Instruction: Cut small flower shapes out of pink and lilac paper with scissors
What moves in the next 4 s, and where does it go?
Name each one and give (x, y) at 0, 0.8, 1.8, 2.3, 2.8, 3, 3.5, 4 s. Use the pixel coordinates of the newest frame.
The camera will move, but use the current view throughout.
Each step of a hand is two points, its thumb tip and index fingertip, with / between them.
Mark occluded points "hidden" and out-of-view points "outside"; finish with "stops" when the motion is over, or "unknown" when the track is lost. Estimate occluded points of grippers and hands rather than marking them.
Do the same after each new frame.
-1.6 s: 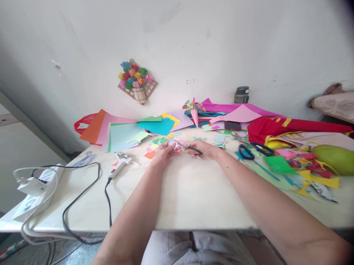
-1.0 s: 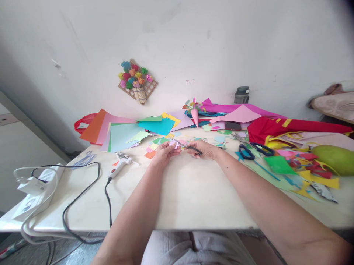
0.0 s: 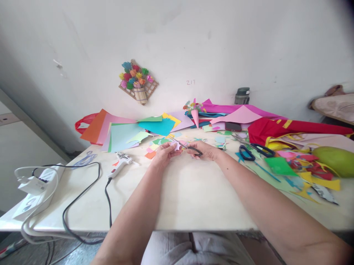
small lilac paper piece: (175, 146) (176, 146) (178, 146) (178, 146) (178, 147) (178, 146) (180, 147) (182, 150)
left hand: (178, 143)/(175, 147) (178, 143)/(175, 147) (177, 143)/(175, 147) (177, 143)/(175, 147) (178, 144)/(175, 147) (178, 144)/(175, 147) (180, 146)/(175, 147) (184, 150)/(181, 149)
right hand: (184, 153)/(188, 153) (183, 155)/(188, 154) (185, 152)/(190, 153) (184, 152)/(188, 153) (180, 154)/(186, 153) (179, 154)/(186, 154) (183, 151)/(187, 149) (184, 150)/(185, 144)

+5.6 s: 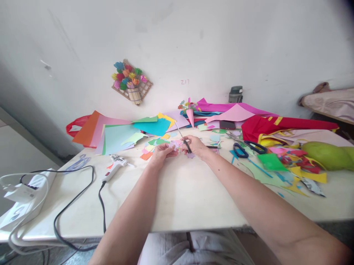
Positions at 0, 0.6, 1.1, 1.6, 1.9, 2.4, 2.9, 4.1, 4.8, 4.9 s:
black-handled scissors: (184, 141) (185, 146) stops
right hand: (177, 148)/(181, 142) (180, 151)/(186, 152) (181, 151)/(186, 154) (180, 153)/(187, 154) (180, 155)/(188, 155) (181, 156)/(186, 155) stops

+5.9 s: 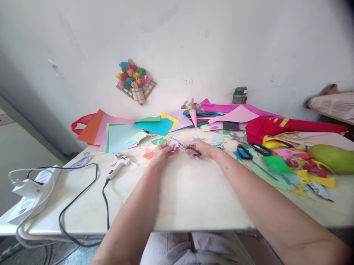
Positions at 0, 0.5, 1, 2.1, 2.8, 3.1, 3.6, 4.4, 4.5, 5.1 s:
black-handled scissors: (188, 148) (187, 149) (188, 149) (187, 148) (186, 148) (186, 149) (185, 149) (190, 142) (191, 140) (189, 142)
small lilac paper piece: (174, 144) (175, 146) (175, 147) (177, 148) (176, 147) (176, 147) (176, 147) (179, 148) (179, 149) (182, 152)
left hand: (176, 145)/(174, 147) (176, 145)/(174, 148) (177, 145)/(175, 148) (176, 145)/(174, 148) (176, 145)/(174, 148) (176, 145)/(174, 148) (176, 145)/(173, 147) (179, 147)/(175, 149) (180, 148)/(176, 149) (183, 152)/(179, 153)
right hand: (183, 154)/(187, 153) (184, 156)/(187, 154) (183, 155)/(186, 154) (183, 155)/(185, 154) (182, 154)/(184, 154) (181, 154)/(183, 154) (181, 154)/(184, 155) (182, 149)/(187, 145) (183, 148)/(187, 141) (185, 147)/(184, 140)

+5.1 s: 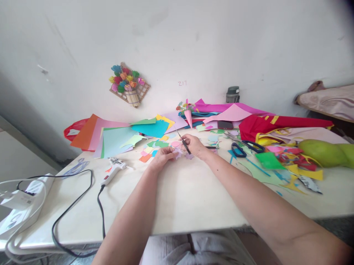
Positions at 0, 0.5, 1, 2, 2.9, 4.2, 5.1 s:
black-handled scissors: (184, 144) (184, 141) (182, 143) (185, 150) stops
left hand: (179, 153)/(175, 154) (175, 149)/(171, 151) (174, 147)/(171, 149) (172, 143)/(168, 147) stops
right hand: (180, 148)/(179, 141) (177, 148)/(180, 142) (175, 149)/(179, 143) (178, 155)/(185, 156) (177, 158)/(185, 156) stops

